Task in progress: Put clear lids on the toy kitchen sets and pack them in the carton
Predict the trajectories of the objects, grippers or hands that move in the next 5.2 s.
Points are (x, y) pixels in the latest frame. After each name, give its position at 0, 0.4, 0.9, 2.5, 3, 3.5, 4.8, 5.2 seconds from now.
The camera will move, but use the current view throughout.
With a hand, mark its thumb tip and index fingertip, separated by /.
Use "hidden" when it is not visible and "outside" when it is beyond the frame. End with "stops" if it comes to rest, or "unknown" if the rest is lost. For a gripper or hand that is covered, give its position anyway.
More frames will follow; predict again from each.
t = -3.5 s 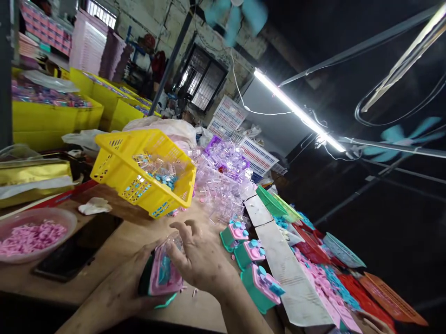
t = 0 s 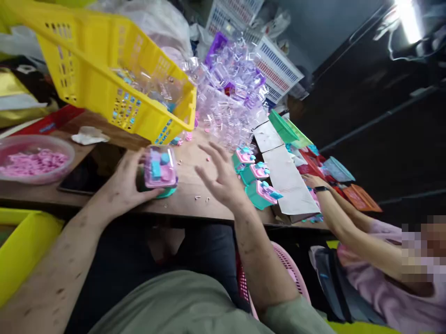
pink and teal toy kitchen set: (159, 174) (145, 166) stops
clear plastic lid: (162, 165) (145, 151) stops
pink and teal toy kitchen set: (263, 194) (256, 196) (206, 168) (196, 171) (185, 197) (190, 187) (190, 190) (194, 189)
clear plastic lid: hidden hidden hidden (230, 188) (241, 201) (193, 182) (223, 186) (222, 190)
small blue toy part: hidden hidden (210, 164) (197, 172) (183, 199) (189, 192) (190, 192) (184, 194)
left hand: (167, 191)/(151, 152) (197, 199)/(200, 197) (211, 176)/(199, 153) (200, 194)/(184, 147) (183, 219)/(175, 171) (196, 211)/(184, 169) (192, 198)/(190, 187) (190, 200)/(192, 189)
right hand: (203, 166)/(204, 149) (254, 187)/(259, 183) (229, 147)/(224, 139) (241, 179)/(243, 187) (237, 207)/(240, 193) (186, 198)/(179, 163) (235, 177)/(214, 165) (236, 182)/(216, 172)

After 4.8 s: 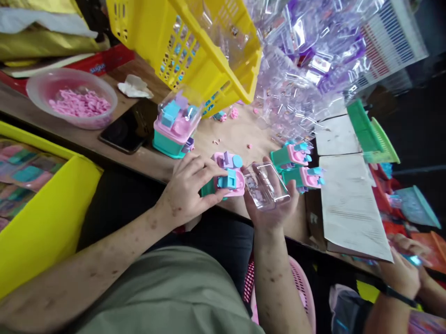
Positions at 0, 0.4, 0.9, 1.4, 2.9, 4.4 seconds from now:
clear plastic lid: (266, 185) (254, 186) (253, 188) (251, 182) (247, 188) (220, 168)
small blue toy part: (227, 181) (221, 183) (180, 217) (189, 235) (219, 174) hidden
left hand: (229, 189)/(228, 176) (227, 192)/(234, 180) (192, 191)/(190, 170) (187, 241)/(186, 235) (228, 188)/(228, 170) unknown
right hand: (289, 180)/(261, 156) (286, 185)/(259, 165) (289, 192)/(262, 166) (289, 190)/(269, 171) (290, 189)/(268, 170) (268, 172)/(252, 143)

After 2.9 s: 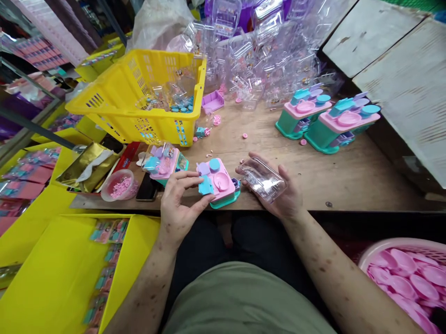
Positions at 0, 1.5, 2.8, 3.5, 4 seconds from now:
pink and teal toy kitchen set: (219, 183) hidden (228, 179) (194, 170) (194, 165)
clear plastic lid: (263, 179) (198, 182) (205, 179) (189, 159) (189, 155)
small blue toy part: (206, 186) hidden hidden hidden (185, 162)
pink and teal toy kitchen set: (341, 126) (341, 126) (341, 126) (341, 126) (332, 127)
right hand: (279, 162)/(251, 156) (183, 177)/(178, 159) (198, 178)/(187, 164) (182, 158)/(177, 138) (315, 119)/(341, 101)

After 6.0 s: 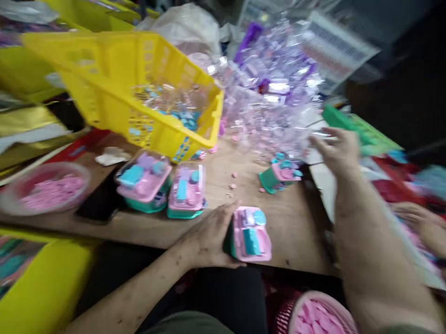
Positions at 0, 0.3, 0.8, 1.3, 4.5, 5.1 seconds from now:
pink and teal toy kitchen set: (249, 235) (247, 234) (245, 232) (247, 237) (248, 265) (241, 241)
clear plastic lid: hidden hidden (288, 132) (316, 166) (332, 306) (263, 246)
left hand: (241, 267)/(243, 203) (238, 262)/(243, 209) (237, 260)/(240, 204) (237, 265)/(239, 204) outside/(243, 216) (240, 282)/(235, 211)
right hand: (302, 133)/(315, 134) (294, 133)/(305, 132) (273, 126)/(279, 124) (341, 150)/(326, 145) outside/(353, 270) (258, 247)/(254, 215)

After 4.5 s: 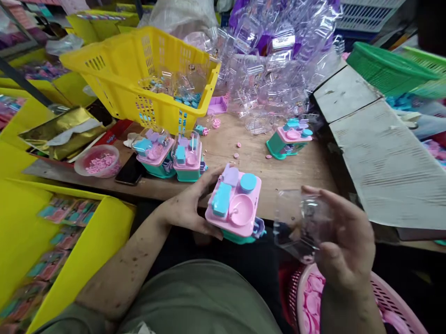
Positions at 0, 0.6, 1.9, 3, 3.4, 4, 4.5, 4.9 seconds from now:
pink and teal toy kitchen set: (235, 204) (238, 194) (244, 195) (239, 197) (239, 195) (239, 193) (222, 170) (218, 159)
clear plastic lid: (301, 224) (241, 179) (240, 188) (238, 188) (240, 189) (235, 188) (222, 160) (218, 148)
pink and teal toy kitchen set: (289, 139) (289, 139) (289, 139) (289, 139) (289, 139) (289, 139) (288, 139) (289, 154)
left hand: (222, 247)/(228, 165) (235, 224)/(229, 168) (237, 222)/(230, 167) (236, 221)/(233, 171) (236, 221)/(232, 170) (233, 217)/(224, 169) (208, 182)/(208, 160) (225, 211)/(230, 218)
right hand: (318, 241)/(325, 193) (231, 179)/(230, 157) (225, 189)/(218, 167) (227, 188)/(223, 186) (225, 186)/(225, 184) (216, 186)/(222, 155) (271, 137)/(303, 117) (279, 164)/(329, 123)

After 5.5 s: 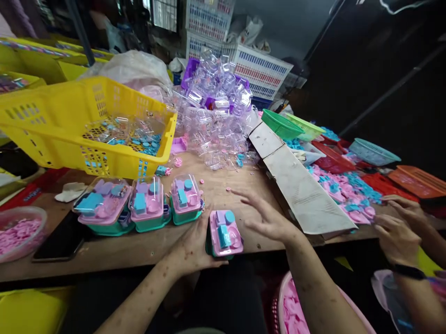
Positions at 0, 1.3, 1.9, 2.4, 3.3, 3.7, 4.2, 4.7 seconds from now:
pink and teal toy kitchen set: (224, 234) (227, 232) (226, 231) (229, 230) stops
clear plastic lid: hidden (248, 162) (227, 224) (221, 225) (213, 228) (216, 226) (218, 226) (223, 228)
left hand: (224, 264)/(212, 205) (224, 264)/(217, 211) (226, 264)/(217, 204) (228, 265)/(219, 207) (227, 261)/(220, 209) stops
right hand: (238, 222)/(232, 190) (233, 167)/(246, 161) (216, 201)/(219, 206) (203, 212)/(216, 210) (207, 223)/(200, 208) (211, 230)/(198, 207) (216, 232)/(204, 212) (218, 231)/(209, 211)

